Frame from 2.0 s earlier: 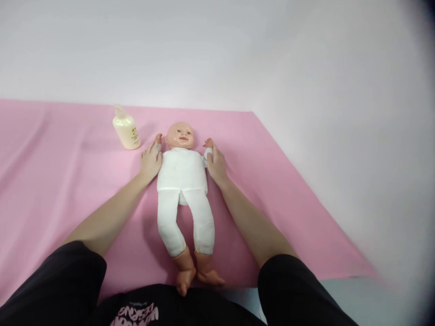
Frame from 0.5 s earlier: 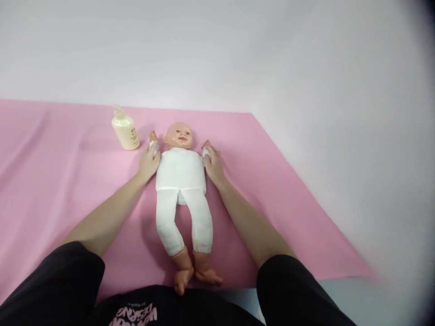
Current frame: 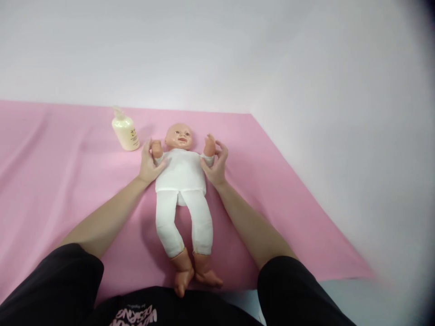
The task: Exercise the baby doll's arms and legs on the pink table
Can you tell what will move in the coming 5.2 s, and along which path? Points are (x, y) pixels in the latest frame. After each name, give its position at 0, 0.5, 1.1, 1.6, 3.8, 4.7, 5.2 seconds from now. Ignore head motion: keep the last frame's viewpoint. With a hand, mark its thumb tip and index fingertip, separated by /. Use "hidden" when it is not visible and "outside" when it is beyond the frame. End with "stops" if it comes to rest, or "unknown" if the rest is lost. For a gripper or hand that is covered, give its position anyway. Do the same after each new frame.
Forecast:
left hand: (167, 159)/(155, 140) (166, 157)/(161, 140) (160, 153)/(156, 141) (171, 162)/(162, 144) (161, 154)/(154, 142) stops
right hand: (202, 159)/(216, 143) (201, 159)/(203, 143) (204, 155)/(204, 147) (201, 160)/(212, 142) (204, 155)/(212, 141) (203, 154)/(209, 138) (202, 155)/(209, 138)

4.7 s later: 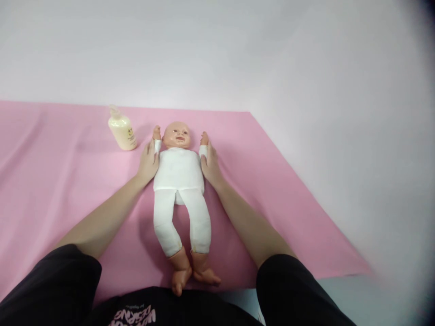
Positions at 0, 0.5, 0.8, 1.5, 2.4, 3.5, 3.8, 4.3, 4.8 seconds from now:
left hand: (161, 151)/(155, 138) (161, 152)/(156, 139) (160, 153)/(156, 145) (163, 155)/(158, 149) (164, 154)/(159, 149) (159, 151)/(148, 137) (169, 164)/(166, 152) (159, 151)/(155, 139) (156, 152)/(155, 145)
right hand: (202, 153)/(207, 137) (200, 154)/(207, 137) (199, 154)/(209, 140) (200, 155)/(212, 138) (199, 155)/(205, 139) (201, 154)/(209, 140) (194, 164)/(197, 147) (202, 153)/(199, 145) (199, 155)/(198, 148)

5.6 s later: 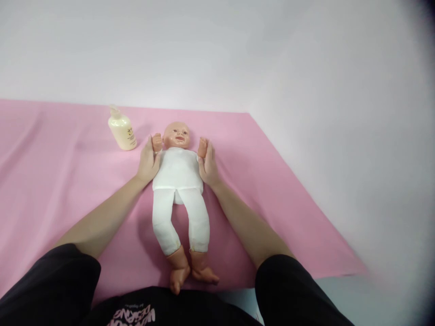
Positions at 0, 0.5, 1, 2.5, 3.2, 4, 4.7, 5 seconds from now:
left hand: (162, 154)/(152, 135) (158, 151)/(156, 144) (164, 160)/(154, 140) (161, 155)/(154, 137) (157, 152)/(155, 145) (165, 157)/(158, 140) (157, 153)/(153, 144) (160, 154)/(150, 138)

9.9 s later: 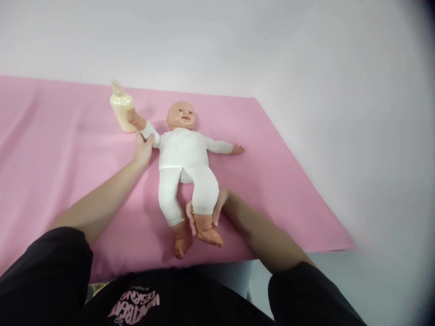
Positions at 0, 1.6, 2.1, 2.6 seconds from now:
right hand: (225, 226)/(197, 224) (213, 158)/(202, 171) (219, 182)/(199, 189) (220, 214)/(197, 212)

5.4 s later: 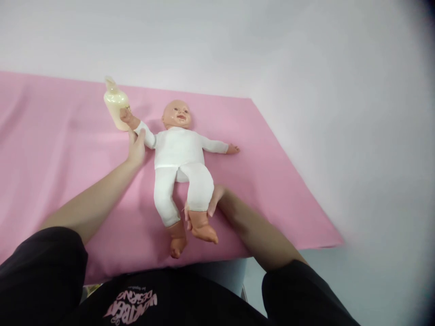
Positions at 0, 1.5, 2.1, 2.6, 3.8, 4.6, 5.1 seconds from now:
right hand: (200, 198)/(185, 197) (200, 208)/(184, 212) (196, 162)/(187, 173) (197, 171)/(187, 180) (185, 187)/(178, 187) (191, 169)/(184, 176) (195, 173)/(184, 179)

